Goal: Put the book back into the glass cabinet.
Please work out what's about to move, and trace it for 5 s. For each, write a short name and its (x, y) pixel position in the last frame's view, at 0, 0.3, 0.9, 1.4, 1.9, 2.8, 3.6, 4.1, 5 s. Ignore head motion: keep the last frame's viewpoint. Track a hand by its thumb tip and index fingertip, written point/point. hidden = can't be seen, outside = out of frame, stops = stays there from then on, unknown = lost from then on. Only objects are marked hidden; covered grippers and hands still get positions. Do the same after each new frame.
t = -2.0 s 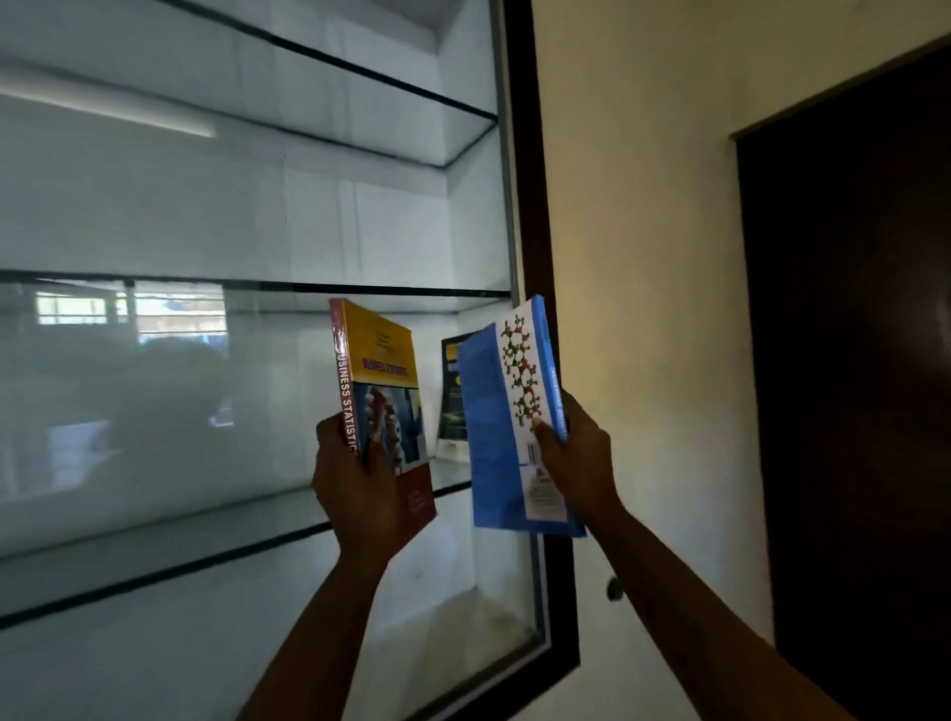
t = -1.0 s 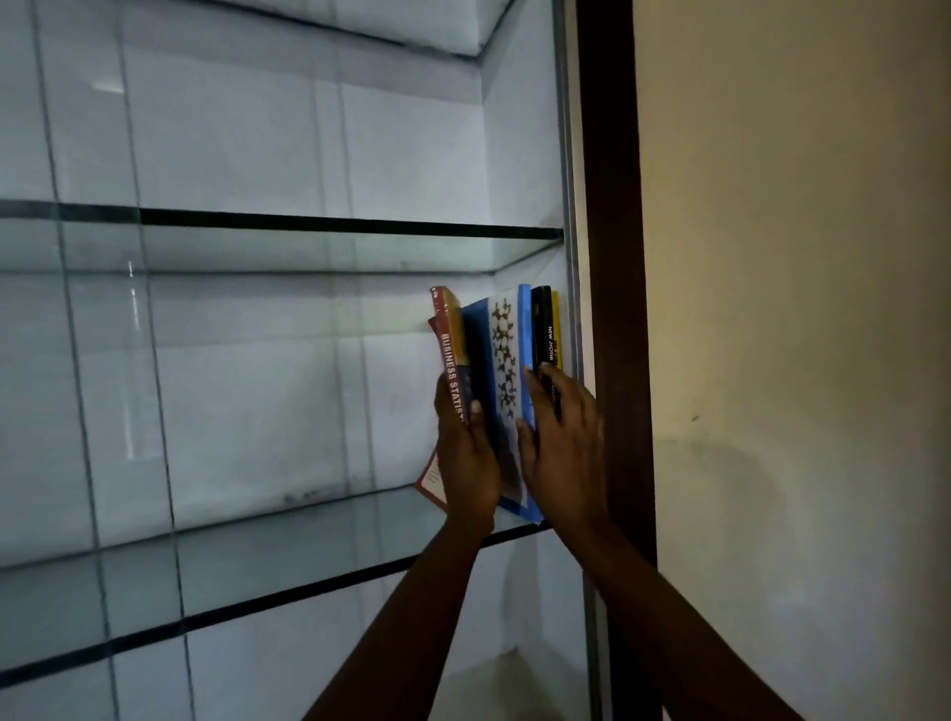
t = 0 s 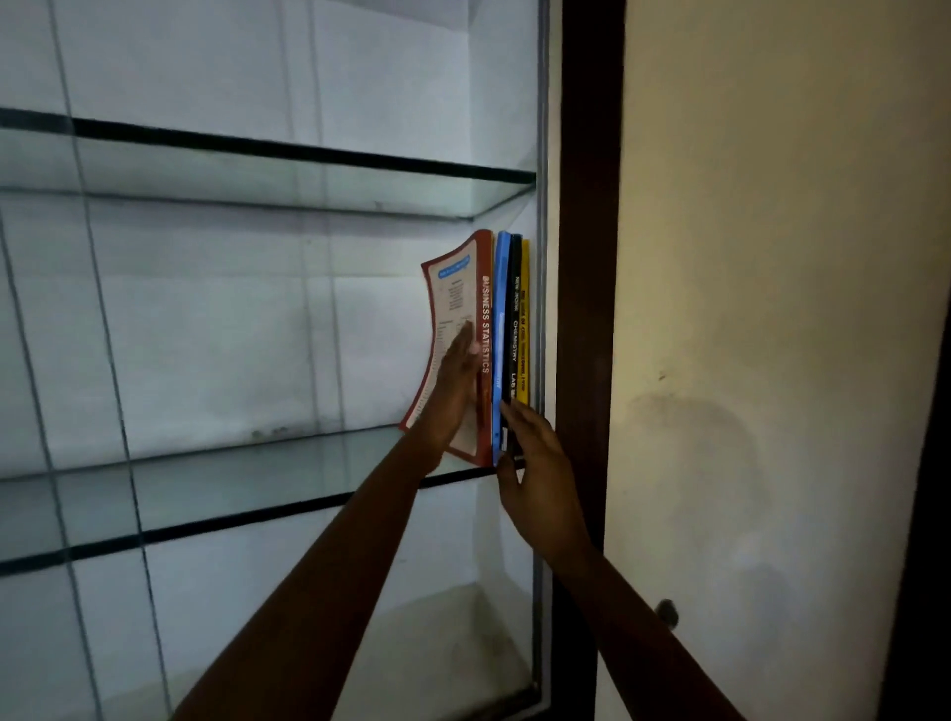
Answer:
left hand: (481, 356)/(478, 337) (279, 681)/(294, 628) unknown
right hand: (492, 458)/(494, 409) (366, 622)/(340, 612) unknown

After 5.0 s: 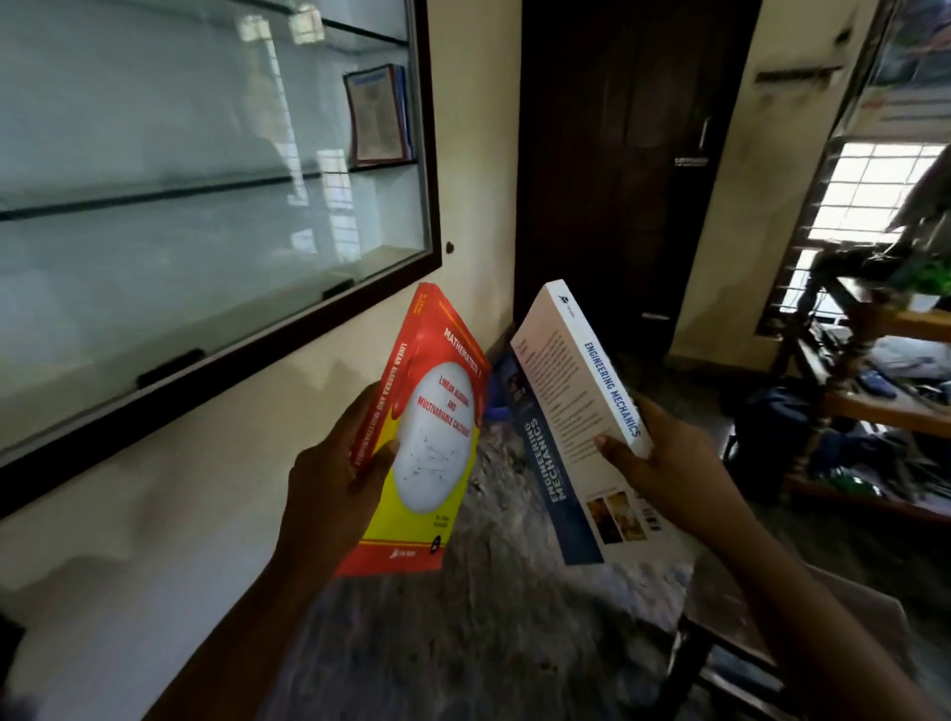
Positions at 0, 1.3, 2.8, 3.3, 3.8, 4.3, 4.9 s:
Engineering Mechanics book: (591, 431) (444, 120) (398, 109) (402, 108) (418, 109) hidden hidden
red and yellow Linear Algebra book: (423, 439) (395, 112) (357, 119) (373, 120) (375, 132) stops
left hand: (404, 433)/(381, 369) (411, 108)/(392, 91) (389, 126)/(370, 115) (398, 114)/(382, 113) (413, 185)/(402, 178) (473, 407)/(460, 416) (543, 665)/(536, 677)
right hand: (594, 419)/(609, 367) (454, 123)/(455, 109) (397, 114)/(397, 97) (395, 135)/(395, 117) (414, 178)/(402, 172) (406, 332)/(396, 339) (400, 556)/(396, 567)

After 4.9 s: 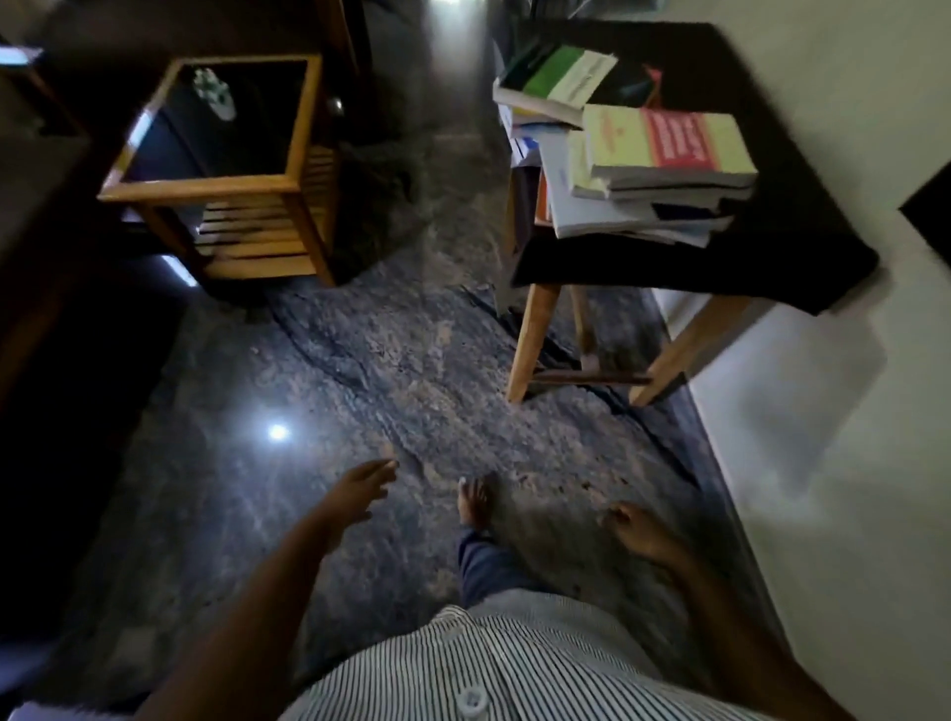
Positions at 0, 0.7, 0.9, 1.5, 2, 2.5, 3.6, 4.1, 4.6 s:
green System Software book: (572, 79) (572, 79) (572, 79) (567, 81) (565, 107) (569, 93) (588, 21) (452, 8) (222, 259)
brown Applied Costing book: hidden (624, 67) (624, 67) (624, 67) (620, 66) (608, 58) (583, 56) outside (429, 205)
left hand: (391, 468)/(399, 469) (360, 150)/(368, 153) (444, 50)/(452, 45) (588, 21)/(589, 41) (597, 48)/(594, 48) (601, 35)/(598, 29) (598, 8)/outside outside (430, 81)/(453, 102)
right hand: (605, 520)/(604, 518) (442, 70)/(434, 57) (493, 25)/(490, 11) (575, 39)/(609, 56) (580, 78)/(623, 70) (568, 62)/(594, 66) outside outside (174, 129)/(74, 134)

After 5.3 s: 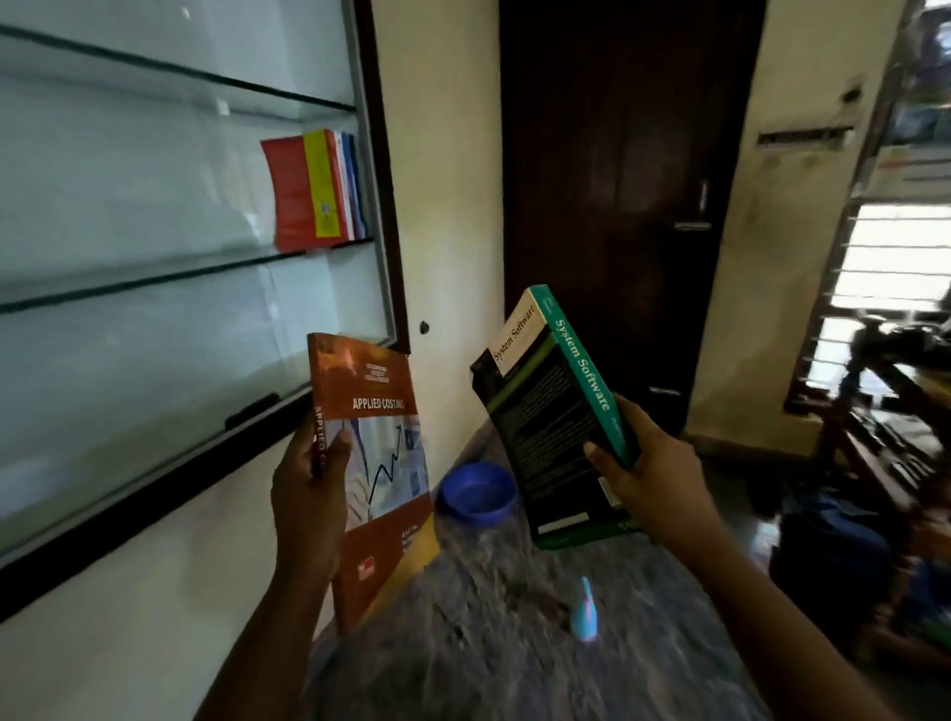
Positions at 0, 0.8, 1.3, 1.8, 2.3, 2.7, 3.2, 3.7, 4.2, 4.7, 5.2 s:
green System Software book: (557, 424) (401, 202) (330, 182) (319, 185) (319, 187) (327, 189) stops
brown Applied Costing book: (374, 473) (326, 212) (297, 177) (284, 188) (283, 191) (292, 192) stops
left hand: (351, 420)/(345, 403) (320, 176)/(308, 160) (305, 149)/(289, 135) (285, 161)/(278, 149) (288, 165)/(278, 150) (312, 177)/(297, 169) (315, 184)/(303, 190) (324, 232)/(316, 228) (314, 607)/(304, 606) outside unknown
right hand: (583, 432)/(600, 373) (416, 210)/(424, 188) (330, 201)/(344, 182) (321, 210)/(329, 180) (316, 200)/(327, 174) (330, 198)/(329, 175) (331, 206)/(333, 181) (346, 230)/(331, 221) (289, 490)/(266, 497) outside unknown

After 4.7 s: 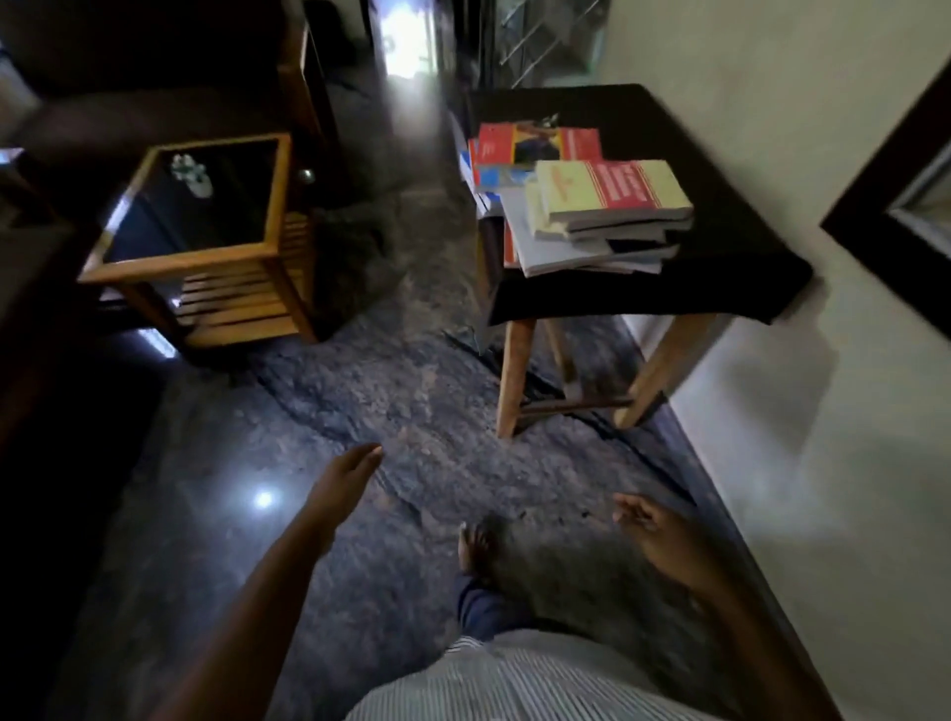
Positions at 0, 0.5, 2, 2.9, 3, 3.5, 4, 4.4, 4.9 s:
red Managerial Economics book: (538, 144) (538, 144) (527, 136) (520, 122) (518, 111) (502, 83) (834, 524) hidden hidden
blue Management Accounting book: (505, 175) (505, 175) (516, 155) (528, 145) (521, 131) (539, 112) (854, 377) hidden hidden
left hand: (380, 454)/(383, 447) (437, 192)/(440, 193) (523, 109)/(528, 126) (524, 104)/(537, 112) (524, 82)/(537, 84) (523, 11)/(544, 7) (825, 239)/(924, 227) unknown
right hand: (614, 523)/(607, 505) (519, 156)/(517, 141) (532, 119)/(535, 115) (523, 103)/(542, 118) (529, 84)/(547, 102) (508, 47)/(535, 70) (864, 520)/outside unknown

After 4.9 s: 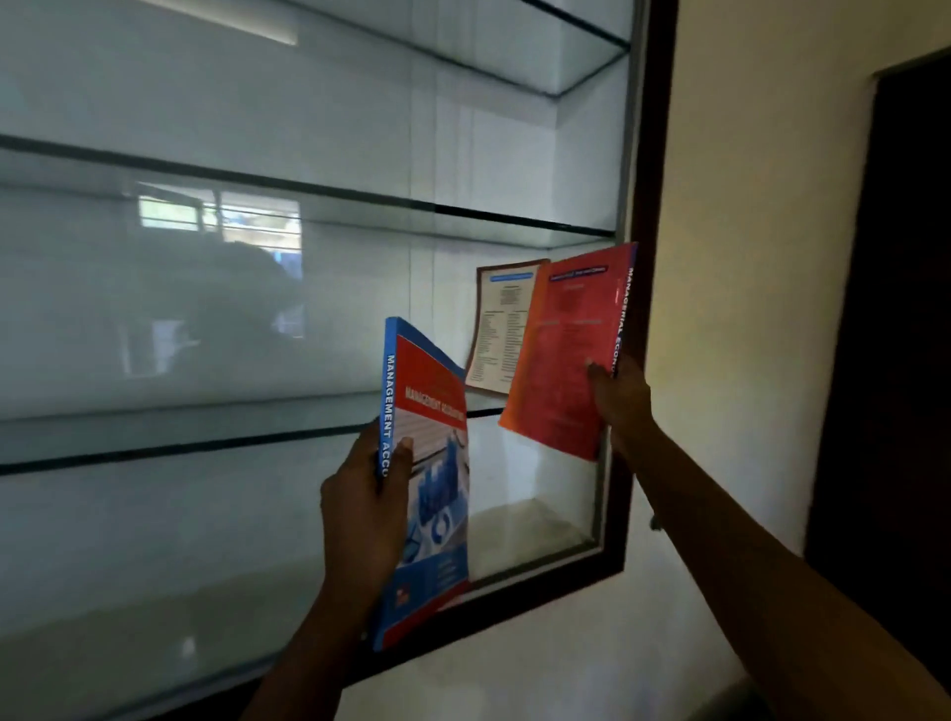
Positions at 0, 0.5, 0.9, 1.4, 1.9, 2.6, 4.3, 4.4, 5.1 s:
red Managerial Economics book: (572, 354) (500, 327) (509, 326) (505, 277) (505, 277) (505, 277) hidden hidden hidden
blue Management Accounting book: (423, 476) (447, 423) (459, 415) (527, 377) (500, 323) (493, 338) hidden hidden hidden
left hand: (405, 437)/(403, 415) (428, 391)/(430, 374) (446, 382)/(445, 365) (561, 401)/(542, 357) (443, 401)/(434, 362) (443, 402)/(432, 361) unknown
right hand: (582, 358)/(587, 347) (511, 339)/(514, 329) (518, 358)/(522, 351) (540, 343)/(545, 326) (514, 295)/(528, 282) (508, 355)/(534, 338) unknown

